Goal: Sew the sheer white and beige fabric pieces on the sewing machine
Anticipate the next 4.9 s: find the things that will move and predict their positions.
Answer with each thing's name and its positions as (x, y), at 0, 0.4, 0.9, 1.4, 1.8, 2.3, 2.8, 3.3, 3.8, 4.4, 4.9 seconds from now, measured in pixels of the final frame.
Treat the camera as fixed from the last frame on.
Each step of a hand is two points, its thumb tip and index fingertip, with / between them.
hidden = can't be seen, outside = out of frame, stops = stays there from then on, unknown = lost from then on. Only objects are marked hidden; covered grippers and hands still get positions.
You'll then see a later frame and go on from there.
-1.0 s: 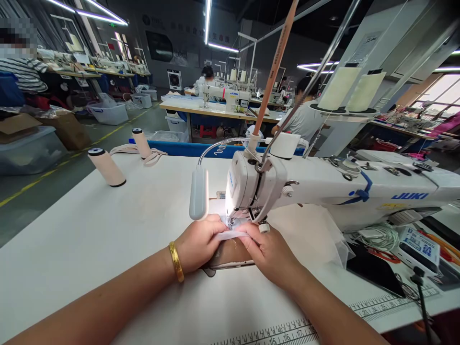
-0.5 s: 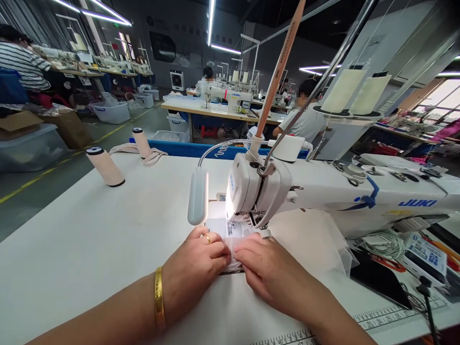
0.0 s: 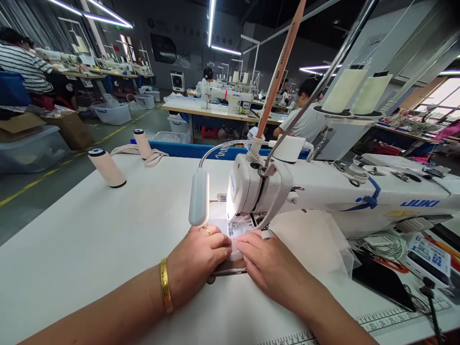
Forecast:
sheer white fabric piece: (234, 245) (233, 246) (234, 240) (229, 232) (232, 250) (237, 251) (238, 246) (231, 246) (233, 244) (231, 234) (231, 241)
left hand: (222, 249)/(232, 257) (222, 248)/(230, 257) (224, 239)/(229, 245) (225, 247)/(218, 243) (226, 264)/(226, 265) (229, 261)/(235, 267) (228, 247)/(233, 251) (222, 256)/(235, 268) (217, 250)/(228, 260) (224, 237)/(222, 251) (217, 249)/(222, 265)
right hand: (253, 255)/(245, 263) (248, 252)/(236, 255) (251, 248)/(239, 242) (248, 248)/(233, 242) (247, 257)/(242, 268) (256, 254)/(247, 261) (258, 247)/(245, 248) (250, 258)/(237, 268) (249, 255)/(240, 265) (240, 243)/(239, 256) (246, 249)/(247, 260)

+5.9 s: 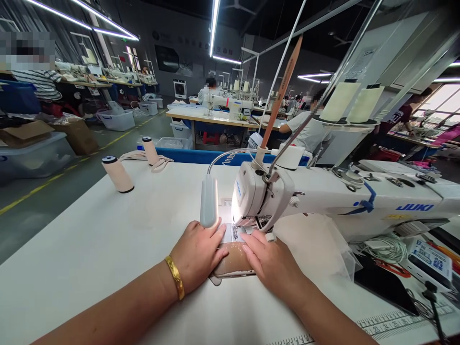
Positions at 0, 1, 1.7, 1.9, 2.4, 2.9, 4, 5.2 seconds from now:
sheer white fabric piece: (231, 234) (228, 258) (235, 266) (235, 267) (234, 266) (234, 266) (243, 288) (241, 267)
left hand: (225, 247)/(225, 235) (214, 240)/(216, 247) (226, 246)/(240, 245) (225, 244)/(239, 242) (224, 244)/(237, 245) (224, 244)/(232, 251) (232, 261)/(228, 270) (236, 249)/(235, 257)
right hand: (251, 244)/(242, 242) (237, 265)/(238, 256) (244, 253)/(247, 265) (241, 252)/(246, 265) (242, 252)/(243, 263) (241, 259)/(236, 250) (246, 254)/(251, 262) (252, 246)/(242, 248)

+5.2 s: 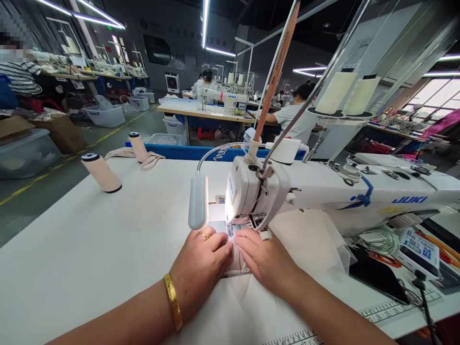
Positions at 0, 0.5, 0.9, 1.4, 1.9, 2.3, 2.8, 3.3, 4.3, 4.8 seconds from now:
sheer white fabric piece: (236, 266) (237, 265) (233, 261) (235, 257) (235, 255) (234, 251) (236, 249) (237, 247) (234, 248) (231, 244)
left hand: (230, 248)/(230, 257) (228, 248)/(233, 250) (226, 252)/(233, 259) (223, 249)/(230, 257) (223, 245)/(230, 253) (224, 238)/(229, 245) (225, 236)/(227, 243) (224, 236)/(218, 232) (230, 258)/(237, 262) (225, 255)/(232, 264)
right hand: (247, 244)/(236, 247) (247, 242)/(235, 242) (250, 258)/(235, 261) (250, 254)/(238, 261) (253, 251)/(235, 251) (252, 245)/(237, 243) (252, 240)/(236, 239) (252, 242)/(236, 239) (253, 253)/(241, 262) (253, 251)/(233, 249)

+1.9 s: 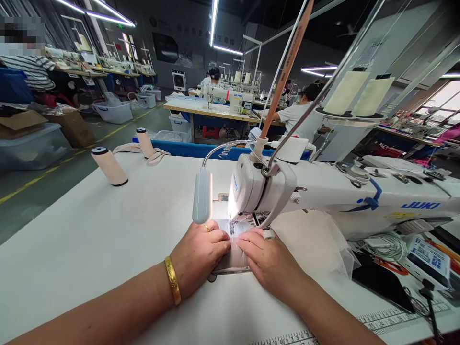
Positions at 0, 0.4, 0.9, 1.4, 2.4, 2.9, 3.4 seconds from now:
sheer white fabric piece: (236, 252) (235, 248) (237, 246) (238, 244) (236, 245) (232, 241) (230, 235)
left hand: (224, 242)/(231, 250) (226, 235)/(230, 242) (227, 233)/(229, 240) (226, 233)/(220, 229) (231, 254)/(237, 259) (226, 252)/(233, 261) (217, 251)/(230, 256)
right hand: (254, 250)/(236, 249) (253, 243)/(238, 241) (254, 238)/(237, 237) (254, 240)/(238, 237) (254, 251)/(242, 259) (254, 250)/(234, 246) (254, 246)/(235, 239)

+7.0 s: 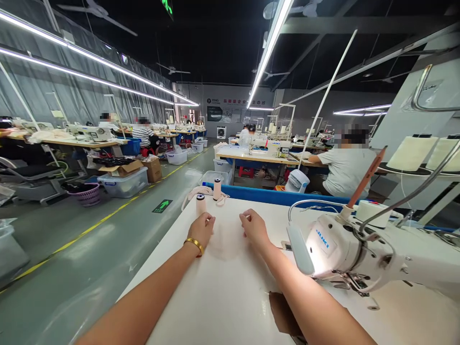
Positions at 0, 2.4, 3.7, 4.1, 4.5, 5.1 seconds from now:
left hand: (217, 218)/(214, 215) (307, 342)/(322, 327) outside outside outside outside
right hand: (241, 215)/(241, 219) outside outside outside outside outside

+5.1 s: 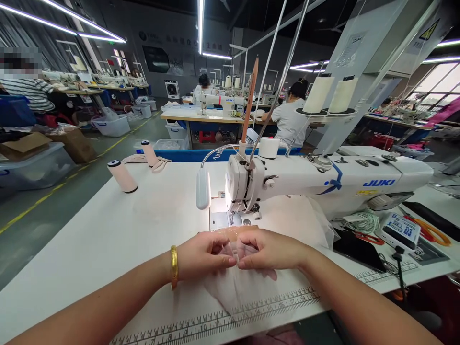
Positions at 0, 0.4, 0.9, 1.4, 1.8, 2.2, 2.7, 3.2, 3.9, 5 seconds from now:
sheer white fabric piece: (239, 273) (233, 268) stops
left hand: (239, 262)/(227, 264) (235, 242)/(232, 255) (232, 242)/(231, 252) (231, 241)/(225, 248) (233, 239)/(226, 239) (232, 236)/(226, 239) (234, 236)/(227, 242) (233, 236)/(223, 239) (232, 238)/(224, 243) (233, 239)/(227, 243)
right hand: (238, 269)/(245, 263) (227, 244)/(230, 237) (232, 241)/(237, 245) (233, 240)/(237, 246) (234, 240)/(238, 246) (231, 238)/(233, 239) (232, 234)/(235, 242) stops

